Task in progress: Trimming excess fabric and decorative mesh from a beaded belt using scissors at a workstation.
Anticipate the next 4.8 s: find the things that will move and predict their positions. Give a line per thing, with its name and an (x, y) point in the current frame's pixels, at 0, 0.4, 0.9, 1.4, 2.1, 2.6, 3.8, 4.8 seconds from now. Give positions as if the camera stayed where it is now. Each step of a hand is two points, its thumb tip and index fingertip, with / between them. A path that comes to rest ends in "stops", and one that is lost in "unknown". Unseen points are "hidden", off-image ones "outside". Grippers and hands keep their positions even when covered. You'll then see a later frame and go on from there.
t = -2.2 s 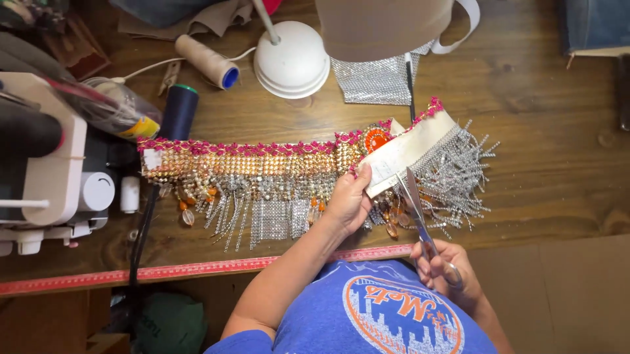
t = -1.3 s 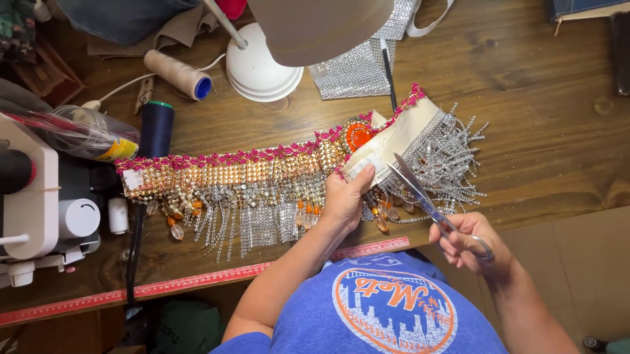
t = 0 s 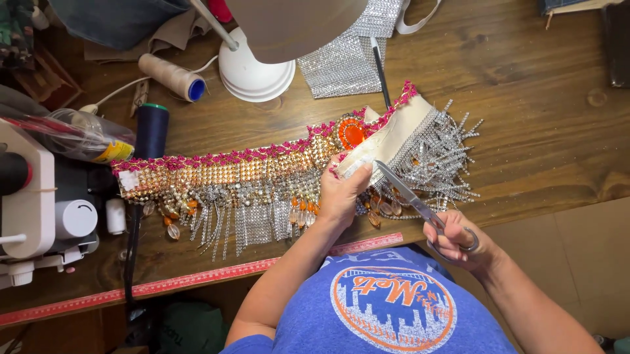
large metal scissors: (423, 208) (429, 205) (420, 203) (424, 205) (420, 198) (421, 197) (423, 193) (421, 206)
left hand: (374, 164)/(358, 155) (375, 164)/(358, 153) (368, 168)/(352, 155) (370, 168)/(353, 155) (370, 163)/(352, 151) (371, 164)/(369, 157) (367, 166)/(370, 168) (363, 159)/(365, 162)
right hand: (455, 224)/(432, 241) (476, 215)/(439, 239) (465, 220)/(437, 238) (444, 237)/(433, 242) (453, 218)/(429, 231) (454, 222)/(435, 231) (449, 220)/(436, 228) (437, 242)/(428, 236)

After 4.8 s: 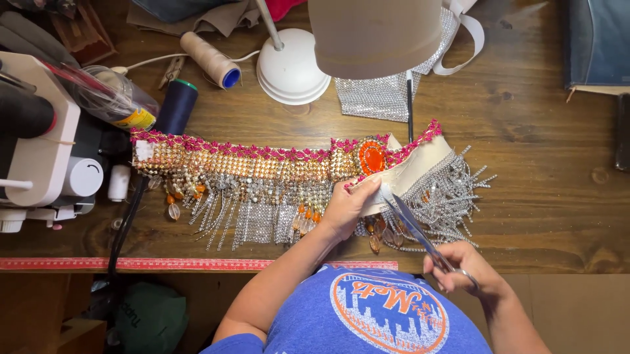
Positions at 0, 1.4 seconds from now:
large metal scissors: (425, 242) (560, 160)
right hand: (435, 281)/(426, 272) (554, 165)/(565, 152)

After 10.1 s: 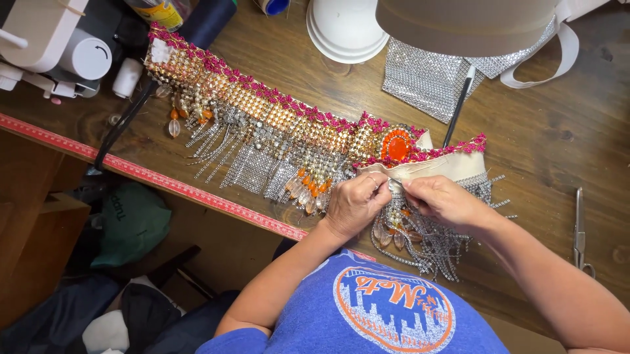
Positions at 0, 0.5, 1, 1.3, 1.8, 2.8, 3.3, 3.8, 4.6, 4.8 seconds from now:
blue-handled seam ripper: (400, 183) (399, 184) (401, 183) (402, 185) (399, 184) (435, 163) (416, 175) (404, 213) (393, 183) (391, 181)
left hand: (386, 182)/(387, 184) (386, 183)/(386, 185) (386, 183)/(386, 185) (388, 182)/(387, 184) (389, 184)/(386, 186) (366, 175)/(374, 160) (366, 170)/(370, 150) (385, 194)/(383, 200) (380, 190)/(380, 191) (381, 190)/(379, 192)
right hand: (404, 181)/(413, 205) (405, 184)/(414, 205) (406, 183)/(414, 206) (407, 183)/(414, 205) (402, 180)/(408, 204) (409, 169)/(414, 166) (393, 185)/(399, 180) (385, 209)/(385, 201) (399, 178)/(411, 204) (397, 176)/(410, 203)

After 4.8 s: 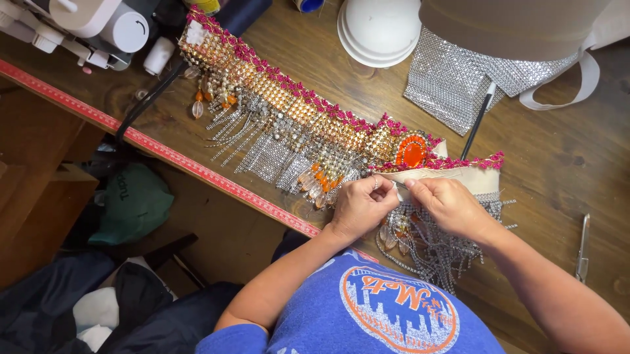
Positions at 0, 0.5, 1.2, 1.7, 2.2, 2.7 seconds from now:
blue-handled seam ripper: (404, 185) (405, 186) (400, 186) (395, 182) (399, 181) (433, 201)
left hand: (393, 192)/(391, 194) (392, 192)/(390, 196) (390, 195)/(387, 197) (387, 198)/(388, 199) (387, 196)/(387, 197) (405, 192)/(401, 184)
right hand: (410, 181)/(420, 209) (409, 180)/(417, 209) (404, 180)/(416, 211) (401, 177)/(412, 206) (408, 175)/(412, 204) (431, 212)/(451, 206)

